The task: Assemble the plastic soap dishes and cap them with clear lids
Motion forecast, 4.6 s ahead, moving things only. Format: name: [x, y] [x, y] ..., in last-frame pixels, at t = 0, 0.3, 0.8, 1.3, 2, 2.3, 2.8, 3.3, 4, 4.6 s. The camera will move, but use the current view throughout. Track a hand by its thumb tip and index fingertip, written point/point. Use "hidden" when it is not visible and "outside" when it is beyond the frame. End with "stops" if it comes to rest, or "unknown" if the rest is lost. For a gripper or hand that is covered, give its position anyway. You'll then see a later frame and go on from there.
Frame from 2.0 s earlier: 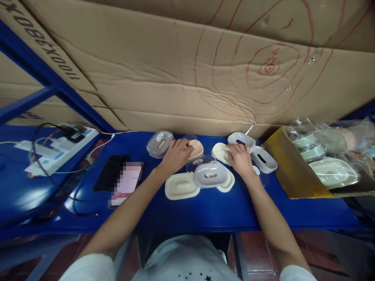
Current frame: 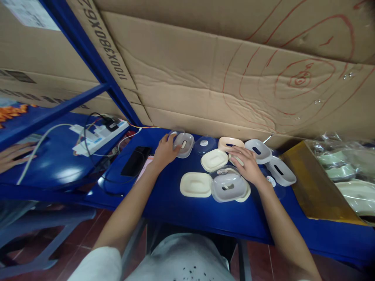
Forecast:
gray slotted soap dish: [229, 187] [229, 187] [229, 187] [229, 187] [229, 187] [229, 187] [229, 187] [230, 171] [239, 196] [236, 200]
gray slotted soap dish: [183, 145] [184, 144] [187, 144] [194, 146] [191, 141] [193, 147] stops
cream oval base tray: hidden hidden hidden hidden [192, 153] [227, 149] [220, 155] stops
clear lid with sticker: [183, 140] [183, 140] [187, 140] [191, 142] [185, 137] [186, 140] [177, 137] [175, 140] stops
left hand: [180, 145]/[176, 134] [187, 148]/[183, 138] [190, 151]/[190, 148] [192, 151]/[192, 149] [186, 143]/[187, 144] [192, 151]/[191, 142] [179, 149]/[186, 137] [208, 195]/[213, 179] [225, 197]/[230, 182] [200, 195]/[202, 184]
right hand: [232, 159]/[228, 154] [234, 163]/[230, 158] [236, 165]/[232, 160] [209, 154]/[202, 147] [203, 149]/[200, 150] [228, 156]/[227, 158] [257, 175]/[253, 171] [222, 190]/[223, 171] [241, 213]/[234, 203] [241, 208]/[241, 194]

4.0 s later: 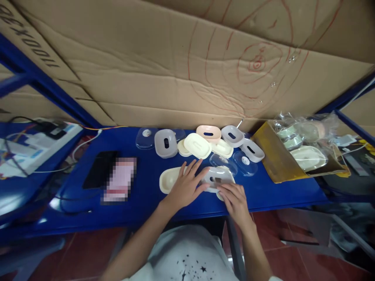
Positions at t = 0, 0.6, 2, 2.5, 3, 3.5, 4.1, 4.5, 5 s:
cream oval base tray: [175, 180] [178, 179] [179, 181] [179, 181] [179, 181] [178, 183] [184, 178] [180, 176] [178, 178]
left hand: [206, 184]/[209, 169] [182, 188]/[183, 177] unknown
right hand: [222, 194]/[215, 187] [222, 189]/[221, 177] [219, 190]/[218, 182] [219, 190]/[218, 182] [219, 190]/[218, 182] [222, 187]/[220, 181] [197, 161]/[196, 155] [202, 155]/[203, 145] [206, 162]/[204, 154]

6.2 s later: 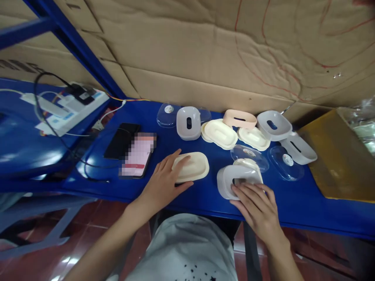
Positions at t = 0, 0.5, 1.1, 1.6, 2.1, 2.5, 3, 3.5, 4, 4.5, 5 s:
gray slotted soap dish: [238, 182] [194, 172] [195, 177] [196, 175] [194, 178] [194, 177] [193, 181] [198, 178] [196, 179] [198, 177] [189, 164]
cream oval base tray: [247, 165] [247, 165] [247, 165] [247, 165] [247, 165] [247, 165] [247, 165] [247, 165] [247, 165] [247, 165] [253, 174]
clear lid with sticker: [250, 157] [250, 157] [250, 157] [240, 157] [244, 155] [214, 170] [190, 177] [196, 175] [194, 176] [197, 174] [188, 161]
left hand: [189, 179]/[190, 158] [183, 191]/[181, 164] [182, 192]/[190, 174] [189, 191]/[188, 161] [187, 196]/[188, 162] [189, 195]/[186, 159] [190, 198]/[189, 162] [189, 193]/[191, 164] [192, 197]/[193, 166] [188, 191]/[192, 168] [188, 179]/[193, 167]
right hand: [235, 200]/[230, 188] [196, 192]/[185, 184] [250, 171]/[250, 152] [240, 171]/[240, 155] [247, 170]/[248, 152] [223, 189]/[219, 167] [199, 196]/[186, 178] [205, 192]/[193, 173] [203, 196]/[191, 173] [207, 194]/[197, 169] [243, 175]/[239, 161]

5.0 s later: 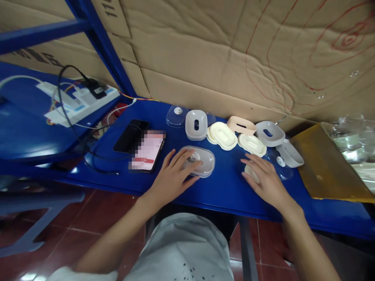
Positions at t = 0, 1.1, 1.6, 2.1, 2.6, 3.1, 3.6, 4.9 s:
gray slotted soap dish: [197, 162] [184, 150] stops
gray slotted soap dish: [196, 125] [196, 125] [196, 125] [196, 125] [196, 125] [196, 125] [215, 125] [217, 186]
cream oval base tray: [253, 173] [265, 176] [265, 176] [265, 176] [261, 176] [271, 182] stops
cream oval base tray: [223, 136] [211, 179] [209, 180] [211, 178] [198, 181] [203, 180] [203, 180] [200, 190]
cream oval base tray: [212, 134] [219, 135] [218, 166] [227, 153] stops
clear lid with sticker: [196, 159] [183, 147] stops
left hand: [195, 175]/[200, 164] [197, 193]/[201, 188] [197, 189]/[202, 174] [197, 193]/[199, 187] [190, 195]/[186, 190] [192, 195]/[196, 183] [164, 166]/[157, 144] [199, 200]/[205, 182]
right hand: [244, 174]/[241, 162] [225, 149]/[218, 140] [224, 180]/[216, 175] [230, 162]/[224, 159] [262, 193]/[263, 179] [209, 131]/[210, 124] [225, 125]/[224, 118] [222, 205]/[215, 191]

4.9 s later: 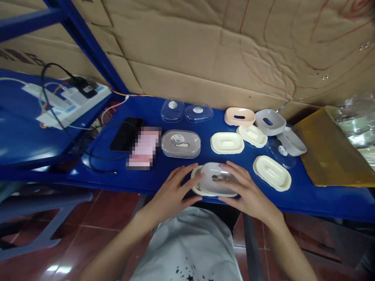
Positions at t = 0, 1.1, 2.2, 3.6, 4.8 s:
gray slotted soap dish: [217, 179] [202, 178] [211, 177] [224, 161] [233, 157]
gray slotted soap dish: [270, 122] [270, 122] [270, 122] [270, 122] [215, 183]
cream oval base tray: [272, 173] [270, 171] [266, 170] [242, 190] hidden
clear lid with sticker: [282, 152] [282, 152] [283, 149] [224, 158] [234, 154]
left hand: [199, 194]/[204, 176] [195, 192]/[194, 190] [201, 189]/[206, 180] [217, 173]/[219, 156] [204, 200]/[211, 182]
right hand: [222, 197]/[215, 183] [269, 183]/[271, 169] [288, 158]/[295, 154] [238, 208]/[226, 195] [232, 205]/[223, 195]

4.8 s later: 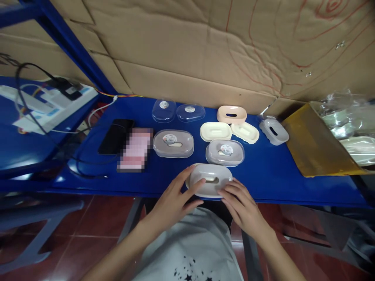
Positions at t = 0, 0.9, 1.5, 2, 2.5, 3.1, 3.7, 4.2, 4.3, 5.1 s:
gray slotted soap dish: [225, 153] [225, 153] [225, 153] [225, 153] [225, 153] [225, 153] [225, 153] [253, 162] [267, 162] [288, 163]
gray slotted soap dish: [209, 180] [205, 177] [203, 176] [203, 178] [205, 180] [204, 180] [206, 182] [212, 176] [225, 169] [259, 145]
cream oval base tray: [216, 132] [216, 132] [216, 132] [216, 132] [216, 132] [216, 132] [216, 132] [216, 132] [216, 132] [208, 174]
clear lid with sticker: [226, 150] [226, 150] [226, 150] [226, 150] [226, 150] [226, 150] [226, 150] [255, 158] [270, 159] [291, 160]
clear lid with sticker: [190, 112] [190, 112] [188, 111] [204, 125] [205, 177] [204, 177] [207, 179] [212, 172] [224, 165] [259, 141]
left hand: [199, 198]/[205, 179] [193, 193]/[197, 183] [193, 192]/[193, 187] [194, 195]/[195, 180] [196, 195]/[198, 183] [193, 192]/[197, 187] [196, 193]/[203, 186] [208, 186]/[207, 177] [220, 180]/[220, 170] [201, 192]/[211, 187]
right hand: [227, 200]/[217, 191] [218, 194]/[213, 183] [195, 126]/[187, 109] [207, 147]/[212, 122] [212, 198]/[215, 180] [215, 195]/[212, 180] [230, 193]/[232, 173] [260, 176]/[260, 161] [274, 177]/[275, 163] [232, 162]/[225, 151]

